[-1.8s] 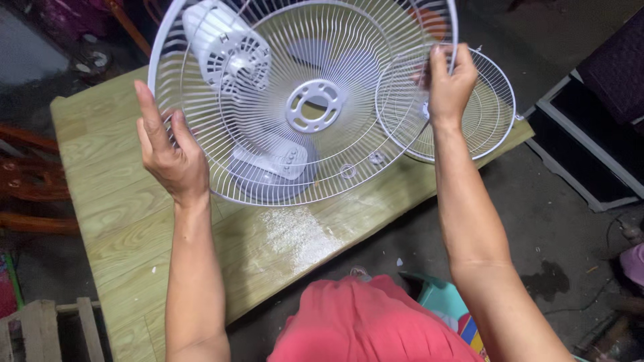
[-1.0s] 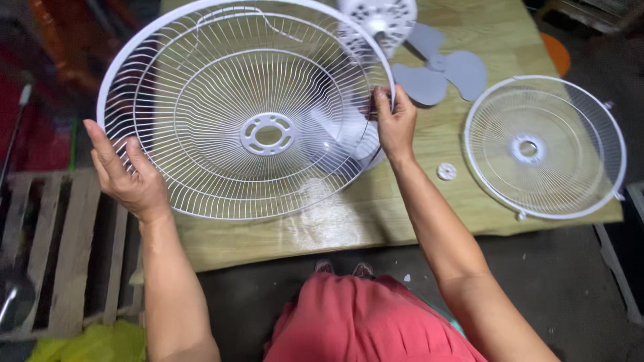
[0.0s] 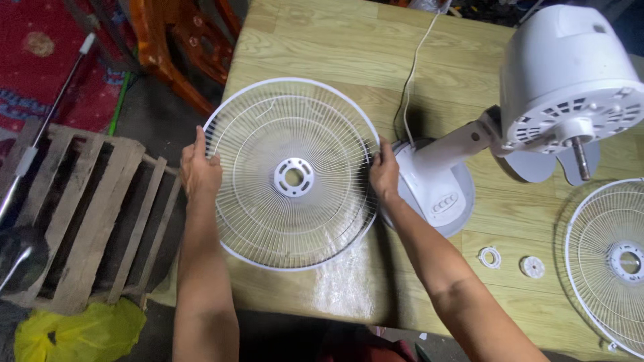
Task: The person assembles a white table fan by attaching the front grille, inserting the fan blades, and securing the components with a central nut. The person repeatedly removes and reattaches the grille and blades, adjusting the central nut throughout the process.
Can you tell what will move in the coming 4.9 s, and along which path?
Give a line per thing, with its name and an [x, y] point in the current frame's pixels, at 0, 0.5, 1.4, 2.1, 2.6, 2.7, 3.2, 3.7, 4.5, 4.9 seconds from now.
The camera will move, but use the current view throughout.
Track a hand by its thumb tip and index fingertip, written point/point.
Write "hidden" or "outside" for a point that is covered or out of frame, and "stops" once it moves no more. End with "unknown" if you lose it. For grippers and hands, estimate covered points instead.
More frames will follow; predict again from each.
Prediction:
white rear fan grille with slotted hub: [293, 177] [297, 180] [299, 191] stops
white table fan body with motor and base: [523, 126] [523, 126] [523, 126] [529, 130] [516, 117] [522, 117] [511, 123] [519, 129] [534, 116] [534, 116]
left hand: [218, 157]/[197, 128] [265, 138]/[257, 114] [480, 202]/[492, 172] [491, 162]/[467, 116] [470, 146]/[463, 131] [475, 149]/[468, 133] [471, 155]/[465, 138] [475, 157]/[464, 134] [610, 242]/[603, 211] [592, 266]/[586, 239]
right hand: [379, 156]/[379, 139] [390, 155]/[388, 144] [546, 209]/[538, 200] [537, 166]/[577, 113] [563, 138]/[581, 101] [563, 141]/[589, 105] [559, 131]/[564, 106] [563, 140]/[565, 115] outside outside

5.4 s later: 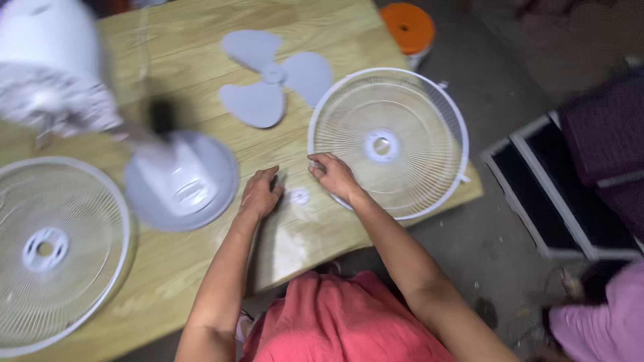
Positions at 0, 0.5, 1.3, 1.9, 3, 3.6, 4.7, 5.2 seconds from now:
white rear fan grille with slotted hub: [44, 249] [44, 249] [48, 234] [9, 230] [36, 151] [54, 98] [61, 79] [65, 81]
left hand: [281, 188]/[275, 167] [78, 247]/[73, 230] outside outside outside outside outside outside
right hand: [312, 169]/[312, 157] [139, 217]/[141, 205] [125, 210]/[143, 183] [93, 180]/[118, 176] [188, 148]/[182, 130] [218, 99]/[211, 86] [221, 76]/[213, 67] [229, 86]/[220, 80]

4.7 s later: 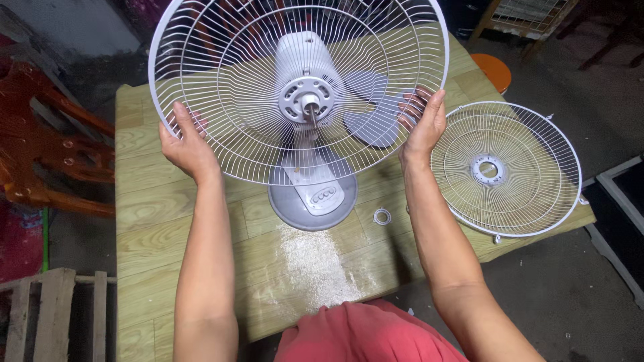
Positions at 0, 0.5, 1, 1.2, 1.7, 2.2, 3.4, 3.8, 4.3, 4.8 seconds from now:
left hand: [176, 105]/[185, 109] [174, 97]/[183, 104] [172, 95]/[183, 105] [182, 123]/[192, 123] [192, 143]/[203, 143] [185, 134]/[194, 134] [196, 122]/[192, 126] [193, 119]/[188, 123] [193, 108]/[190, 112] [205, 104]/[203, 109]
right hand: [443, 94]/[418, 90] [436, 104]/[412, 102] [441, 101]/[416, 98] [449, 76]/[424, 76] [446, 38]/[419, 46] [444, 48]/[417, 54] [446, 73]/[422, 74] [445, 76]/[421, 74] [336, 131]/[347, 105] [299, 110]/[317, 86]

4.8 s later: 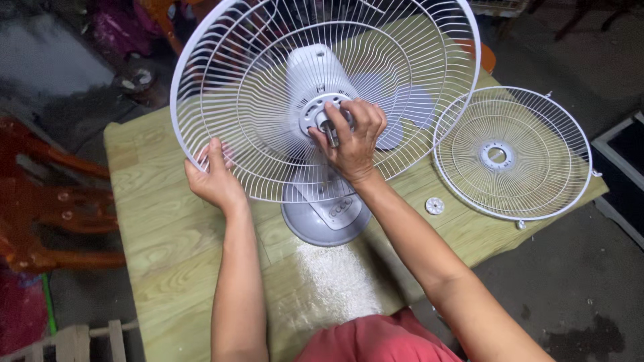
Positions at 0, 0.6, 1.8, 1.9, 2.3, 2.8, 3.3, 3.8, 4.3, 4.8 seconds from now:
left hand: [211, 140]/[210, 145] [222, 140]/[215, 133] [230, 150]/[224, 143] [231, 151]/[226, 145] [233, 150]/[228, 145] [231, 149]/[224, 144] [228, 148]/[220, 140] [225, 144]/[217, 139] [222, 150]/[213, 146] [217, 153]/[207, 149]
right hand: [310, 131]/[328, 105] [317, 132]/[334, 107] [319, 137]/[339, 111] [318, 137]/[339, 111] [320, 135]/[342, 111] [341, 152]/[358, 131] [340, 148]/[362, 132] [344, 150]/[362, 136] [403, 175]/[406, 179] [397, 233]/[396, 221]

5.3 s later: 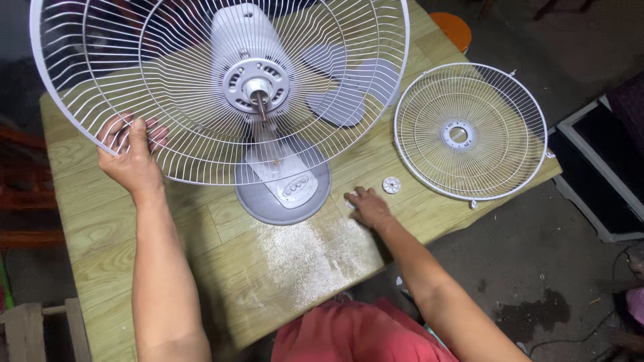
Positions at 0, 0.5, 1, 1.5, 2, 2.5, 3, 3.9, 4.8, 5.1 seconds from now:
white rear fan grille with slotted hub: [255, 84] [260, 88] [272, 90] [277, 89] [276, 92] stops
white plastic ring nut: [351, 202] [296, 150] [275, 124] [275, 135] [286, 137] [254, 116] [250, 94] [257, 95] [245, 94] [253, 94]
left hand: [138, 121]/[125, 117] [144, 118]/[131, 112] [155, 117]/[146, 110] [160, 113]/[153, 107] [159, 115]/[152, 109] [155, 112]/[148, 104] stops
right hand: [352, 216]/[347, 195] [297, 168]/[296, 132] [264, 140]/[293, 105] [264, 145]/[293, 131] [275, 145]/[303, 121] [246, 130]/[271, 105] [245, 112]/[269, 89] [243, 108]/[279, 93] [253, 119]/[245, 83] [247, 111]/[276, 79]

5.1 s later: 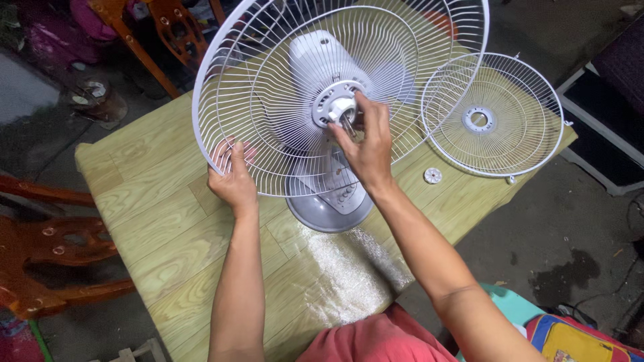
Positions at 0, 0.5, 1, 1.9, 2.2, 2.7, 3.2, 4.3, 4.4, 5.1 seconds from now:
right hand: [329, 127]/[356, 93] [325, 124]/[353, 102] [326, 126]/[349, 101] [325, 120]/[357, 114] [321, 131]/[354, 92] [330, 134]/[357, 107] [331, 134]/[361, 113] [343, 128]/[340, 99] [340, 128]/[345, 100] [341, 133]/[332, 105]

